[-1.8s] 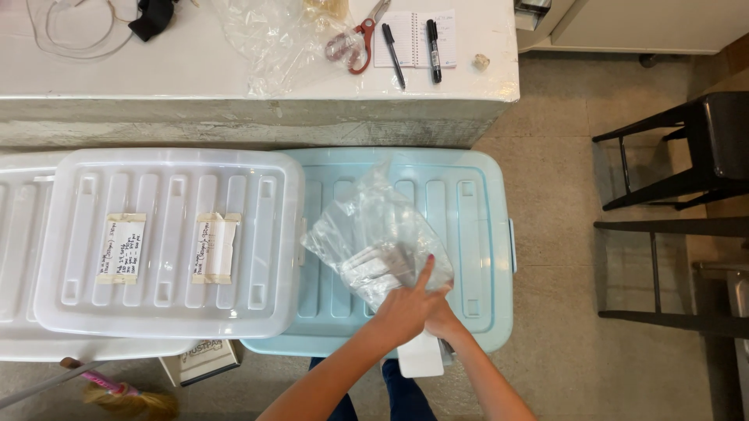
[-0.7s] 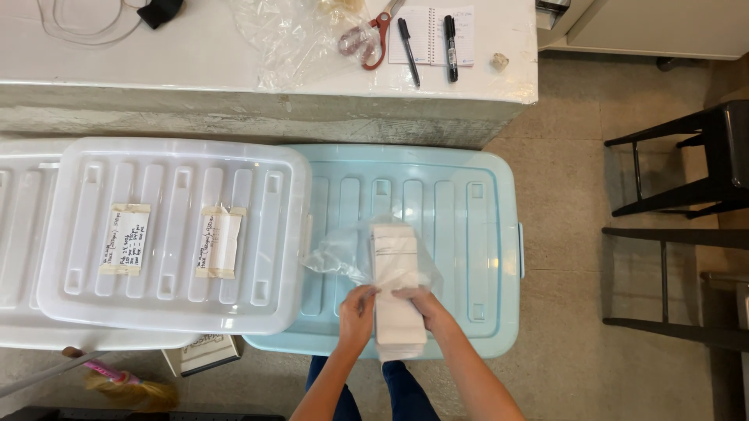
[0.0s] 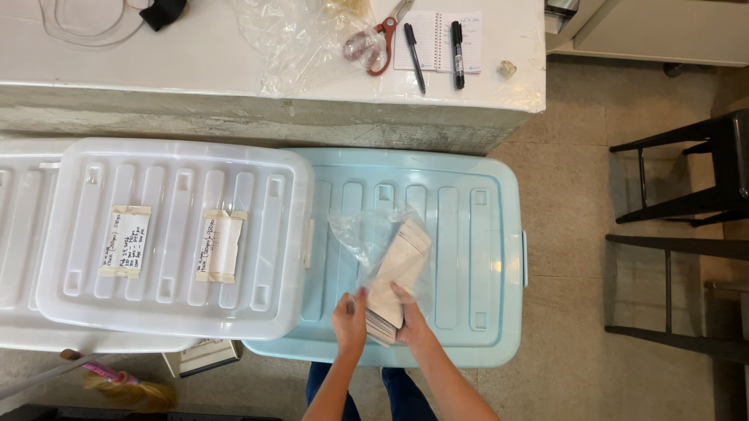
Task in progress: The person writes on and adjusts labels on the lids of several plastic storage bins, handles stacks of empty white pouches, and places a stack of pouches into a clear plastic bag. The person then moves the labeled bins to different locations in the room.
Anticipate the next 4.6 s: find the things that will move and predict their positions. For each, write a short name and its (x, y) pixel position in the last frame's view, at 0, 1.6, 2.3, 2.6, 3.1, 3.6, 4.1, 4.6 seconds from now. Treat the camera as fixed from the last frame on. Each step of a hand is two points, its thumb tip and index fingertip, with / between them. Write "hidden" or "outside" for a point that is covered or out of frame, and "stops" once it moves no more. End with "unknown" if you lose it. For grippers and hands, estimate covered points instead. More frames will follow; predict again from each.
stack of white pouches: (394, 278) (379, 252) (349, 247) (347, 244) (346, 244) (348, 246) (354, 251) (402, 263)
clear plastic bag: (380, 257) (372, 273) (381, 280) (382, 267) (380, 265) (365, 254) (368, 260) (407, 257)
left hand: (362, 289)/(354, 316) (393, 362)/(397, 356) (361, 358)/(364, 363) (370, 313)/(322, 288) (339, 288)/(333, 265) (307, 256)/(319, 252) (330, 211)/(336, 214) (310, 234)/(317, 237)
right hand: (390, 283)/(375, 290) (370, 272)/(368, 273) (338, 271)/(364, 254) (331, 247)/(358, 218) (331, 244)/(346, 209) (349, 329)/(355, 309) (393, 335)/(389, 335) (516, 268)/(510, 260)

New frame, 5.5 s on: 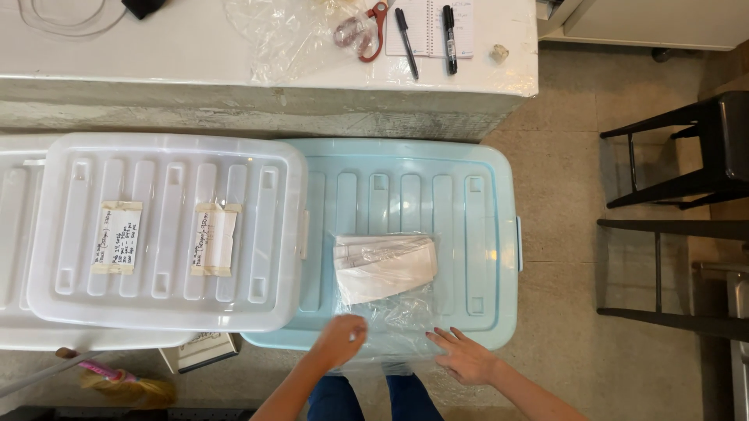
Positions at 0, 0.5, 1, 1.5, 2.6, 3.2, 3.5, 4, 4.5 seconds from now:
stack of white pouches: (385, 267) (381, 257) (392, 238) (384, 234) (390, 234) (386, 256) (389, 275) (392, 273) (392, 297)
clear plastic bag: (386, 298) (384, 281) (392, 237) (386, 252) (372, 207) (367, 219) (383, 259) (384, 263) (379, 299)
left hand: (361, 329)/(361, 335) (345, 291)/(351, 276) (336, 268)/(335, 270) (362, 320)/(345, 268) (355, 252)/(353, 231) (335, 249)/(339, 249) (347, 265)/(342, 272) (339, 275)/(331, 280) (305, 256)/(308, 254)
right hand: (446, 367)/(449, 367) (444, 291)/(450, 304) (466, 221)/(469, 225) (432, 264)/(412, 228) (432, 231)/(443, 192) (414, 223)/(421, 218) (420, 250)/(431, 239) (390, 277)/(366, 264) (387, 296)/(377, 271)

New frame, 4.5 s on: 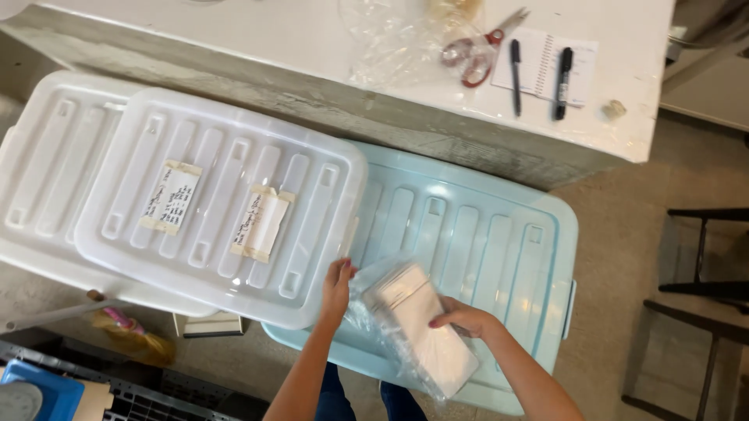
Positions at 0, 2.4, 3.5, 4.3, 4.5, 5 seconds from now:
white bin lid with two taped labels: (220, 208) (24, 350) outside outside outside outside
left hand: (347, 262)/(349, 260) outside outside outside outside outside

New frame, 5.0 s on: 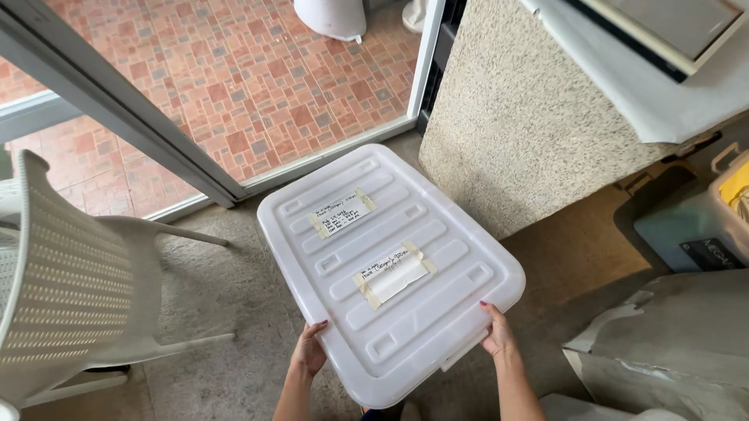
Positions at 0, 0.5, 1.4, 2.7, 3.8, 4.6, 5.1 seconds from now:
left hand: (328, 324)/(322, 312) (355, 312)/(321, 298) (401, 260)/(387, 222) (397, 298)/(398, 249) (399, 297)/(400, 249) (408, 295)/(399, 248) (407, 297)/(398, 251)
right hand: (481, 306)/(480, 298) (464, 309)/(477, 317) (442, 223)/(452, 231) (399, 320)/(426, 280) (406, 311)/(432, 279) (454, 331)/(452, 340) (453, 313)/(464, 327)

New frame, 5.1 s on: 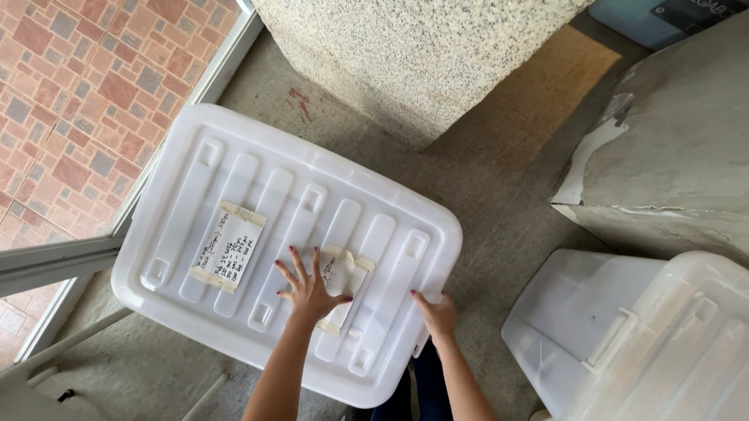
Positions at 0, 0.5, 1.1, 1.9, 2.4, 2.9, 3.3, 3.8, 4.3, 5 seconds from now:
white bin lid with two taped labels: (288, 255) (291, 259) (295, 257) (302, 258) (310, 256) (310, 258) (301, 257) (299, 254) (302, 261) (281, 262)
left hand: (353, 299)/(312, 248) (355, 303)/(317, 252) (355, 301)/(319, 251) (336, 299)/(315, 254) (321, 269)/(315, 253) (323, 271)/(315, 252) (240, 229)/(204, 219) (241, 228)/(206, 218) (238, 227)/(202, 216) (329, 305)/(323, 273)
right hand: (414, 291)/(437, 289) (414, 299)/(437, 289) (427, 198)/(434, 211) (266, 148)/(297, 141) (282, 158)/(304, 144) (275, 156)/(300, 141) (277, 154)/(304, 140) (277, 156)/(303, 143) (322, 163)/(346, 159) (308, 270)/(313, 254)

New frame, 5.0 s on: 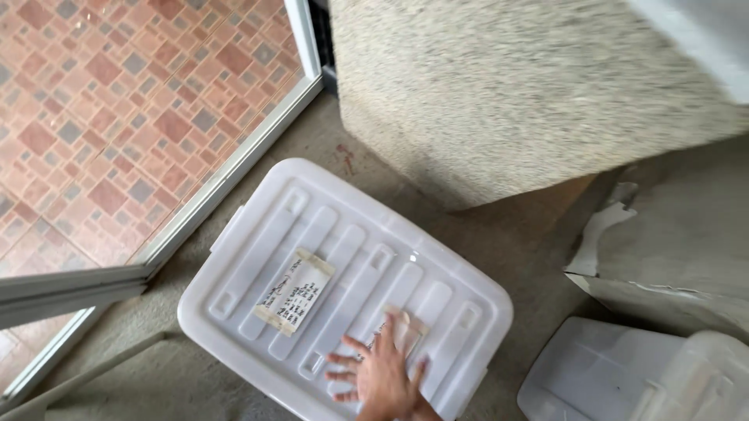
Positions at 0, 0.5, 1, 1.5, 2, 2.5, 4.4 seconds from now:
left hand: (420, 356)/(408, 326) (472, 395)/(503, 395) outside outside/(676, 391) outside outside outside

